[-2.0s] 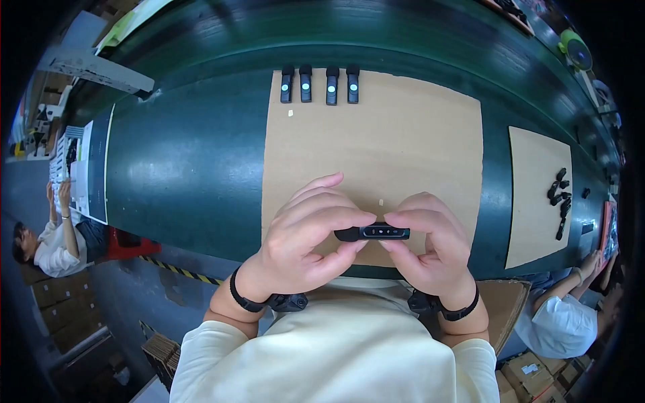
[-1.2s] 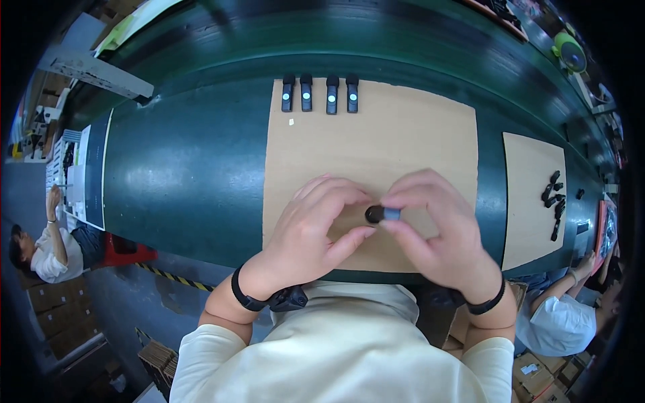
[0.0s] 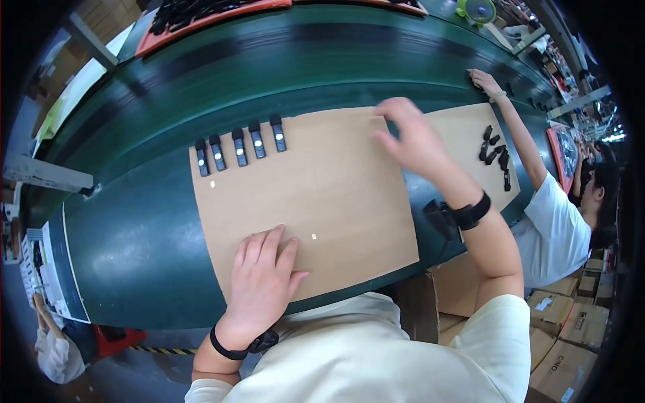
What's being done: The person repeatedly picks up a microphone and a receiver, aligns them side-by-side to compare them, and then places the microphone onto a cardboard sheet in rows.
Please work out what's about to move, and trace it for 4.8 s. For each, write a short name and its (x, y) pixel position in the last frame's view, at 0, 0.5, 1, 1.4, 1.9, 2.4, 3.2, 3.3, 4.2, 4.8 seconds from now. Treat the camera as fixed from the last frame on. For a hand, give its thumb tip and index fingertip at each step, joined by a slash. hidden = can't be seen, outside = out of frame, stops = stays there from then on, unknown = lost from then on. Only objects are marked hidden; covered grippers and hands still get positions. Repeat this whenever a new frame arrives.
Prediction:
small black clip-on microphone: (487, 134) (489, 137) (347, 237) (321, 255) (312, 267) (315, 265) (302, 140) (303, 143) (300, 128) (300, 128)
left hand: (300, 276)/(294, 243) (303, 272)/(297, 242) (328, 266)/(320, 232) (315, 268)/(303, 247) (317, 271)/(311, 251) (320, 268)/(318, 250) (305, 259)/(298, 234) (306, 259)/(299, 234) (304, 257)/(297, 237) (297, 259)/(291, 247)
right hand: (381, 132)/(381, 114) (480, 146)/(487, 140) (367, 236)/(365, 212) (351, 253)/(346, 224) (339, 267)/(338, 241) (343, 261)/(344, 240) (321, 156)/(315, 147) (320, 159)/(314, 151) (464, 115)/(467, 106) (434, 77)/(437, 69)

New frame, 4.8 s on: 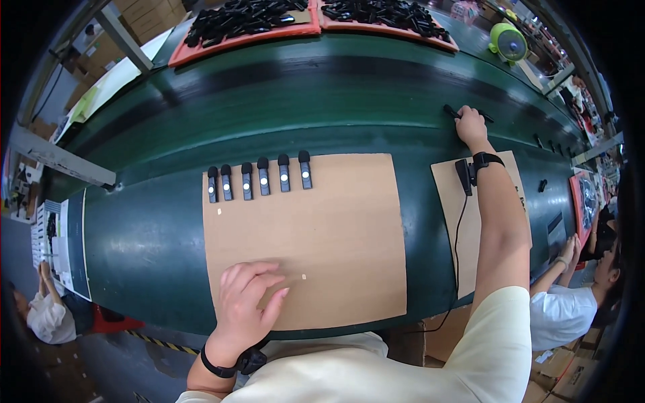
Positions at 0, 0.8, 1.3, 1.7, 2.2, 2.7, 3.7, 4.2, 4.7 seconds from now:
small black clip-on microphone: (453, 113) (283, 318) (272, 319) (277, 315) (310, 210) (319, 175) (322, 170) stops
small black clip-on microphone: (486, 117) (486, 117) (486, 117) (486, 117) (486, 117) (486, 117) (394, 130) (302, 307) (291, 318)
left hand: (282, 292)/(278, 281) (304, 315)/(299, 294) (297, 314)/(293, 299) (302, 304)/(296, 290) (301, 290)/(296, 271) (299, 292)/(296, 272) (300, 284)/(297, 264) (313, 307)/(313, 286) (310, 315)/(305, 298)
right hand: (456, 118)/(461, 110) (328, 311)/(332, 287) (318, 315)/(319, 290) (318, 308)/(312, 293) (347, 202)/(337, 189) (338, 194)/(333, 183) (409, 135)/(406, 126) (335, 306)/(341, 284) (322, 316)/(330, 295)

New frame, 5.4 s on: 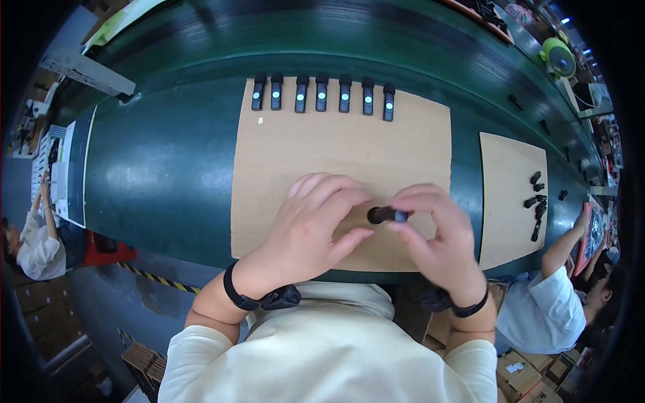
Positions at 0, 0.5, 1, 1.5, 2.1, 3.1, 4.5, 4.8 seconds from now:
small black clip-on microphone: (388, 215) (405, 128) (407, 107) stops
small black clip-on microphone: (515, 102) (515, 102) (515, 102) (498, 92) (415, 213) (360, 243) (425, 127) (426, 111)
left hand: (360, 232)/(363, 205) (341, 228)/(343, 206) (340, 228)/(342, 208) (341, 225)/(339, 208) (379, 234)/(392, 195) (366, 250)/(370, 226) (343, 226)/(346, 203) (344, 227)/(348, 202)
right hand: (396, 224)/(401, 207) (418, 146)/(415, 135) (422, 129)/(420, 112) (497, 97)/(502, 87) (415, 223)/(423, 202) (380, 248)/(390, 233) (431, 149)/(432, 142) (430, 134)/(432, 126)

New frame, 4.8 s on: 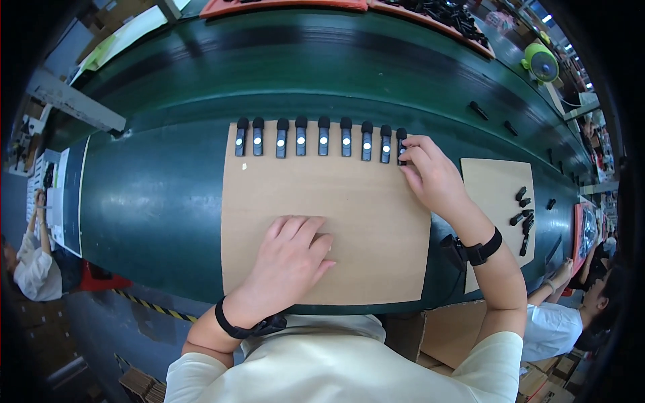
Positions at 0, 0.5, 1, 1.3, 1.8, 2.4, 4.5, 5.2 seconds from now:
small black clip-on microphone: (479, 110) (468, 108) (443, 151) (405, 281) (353, 286) (340, 286) (414, 148) (414, 148)
small black clip-on microphone: (510, 128) (510, 128) (510, 128) (510, 128) (510, 128) (510, 128) (510, 128) (435, 110)
left hand: (327, 264)/(329, 242) (324, 263)/(328, 235) (332, 262)/(336, 234) (355, 287)/(366, 256) (335, 288)/(334, 266) (332, 286)/(336, 269) (318, 268)/(320, 247) (324, 268)/(324, 249)
right hand: (408, 167)/(409, 159) (462, 112)/(466, 101) (431, 159)/(431, 144) (387, 285)/(393, 267) (361, 289)/(366, 263) (351, 289)/(362, 268) (434, 154)/(436, 141) (445, 124)/(445, 112)

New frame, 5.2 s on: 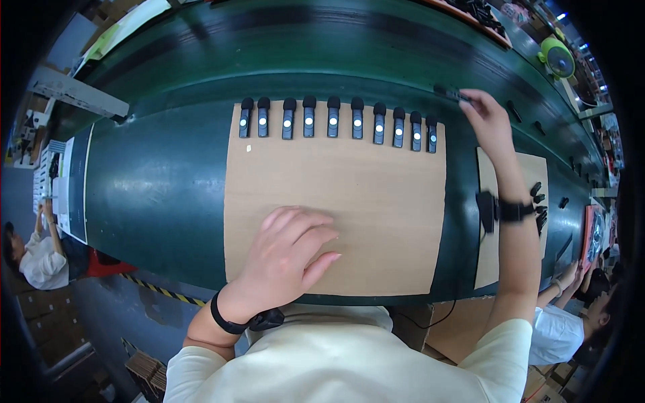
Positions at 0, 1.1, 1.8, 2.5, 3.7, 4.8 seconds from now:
small black clip-on microphone: (453, 95) (334, 280) (339, 283) (227, 166) (241, 158) (239, 161)
small black clip-on microphone: (514, 111) (514, 111) (514, 111) (514, 111) (514, 111) (338, 198)
left hand: (331, 256)/(332, 236) (333, 281)/(334, 263) (335, 275)/(344, 264) (228, 177)/(231, 164) (237, 185)/(238, 159) (336, 214)/(345, 193)
right hand: (463, 110)/(463, 98) (356, 284)/(363, 263) (356, 285)/(355, 268) (365, 269)/(367, 259) (432, 225)/(434, 214) (424, 136)/(419, 123)

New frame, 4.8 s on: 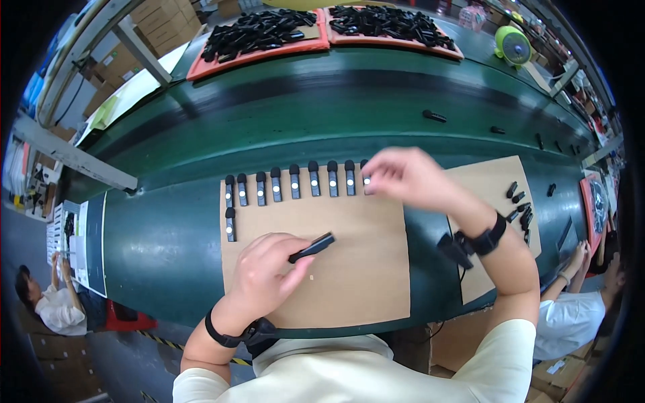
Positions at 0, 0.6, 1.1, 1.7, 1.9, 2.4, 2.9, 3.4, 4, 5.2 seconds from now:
small black clip-on microphone: (311, 248) (229, 294) (221, 264) (241, 313) (246, 326) (248, 320) (253, 314) (257, 309) (266, 300) (239, 242)
small black clip-on microphone: (434, 116) (408, 116) (297, 277) (258, 325) (263, 346) (259, 334) (268, 315) (276, 314) (290, 304) (218, 249)
left hand: (304, 261)/(305, 243) (244, 294)/(239, 281) (233, 270)/(229, 255) (256, 319)/(249, 301) (258, 329)/(251, 313) (257, 324)/(254, 309) unknown
right hand: (374, 182)/(369, 172) (416, 127)/(413, 120) (337, 279)/(336, 258) (304, 320)/(301, 299) (307, 331)/(307, 309) (302, 326)/(299, 312) (304, 315)/(301, 301) (310, 314)/(307, 300) (325, 309)/(324, 289) (280, 248)/(272, 235)

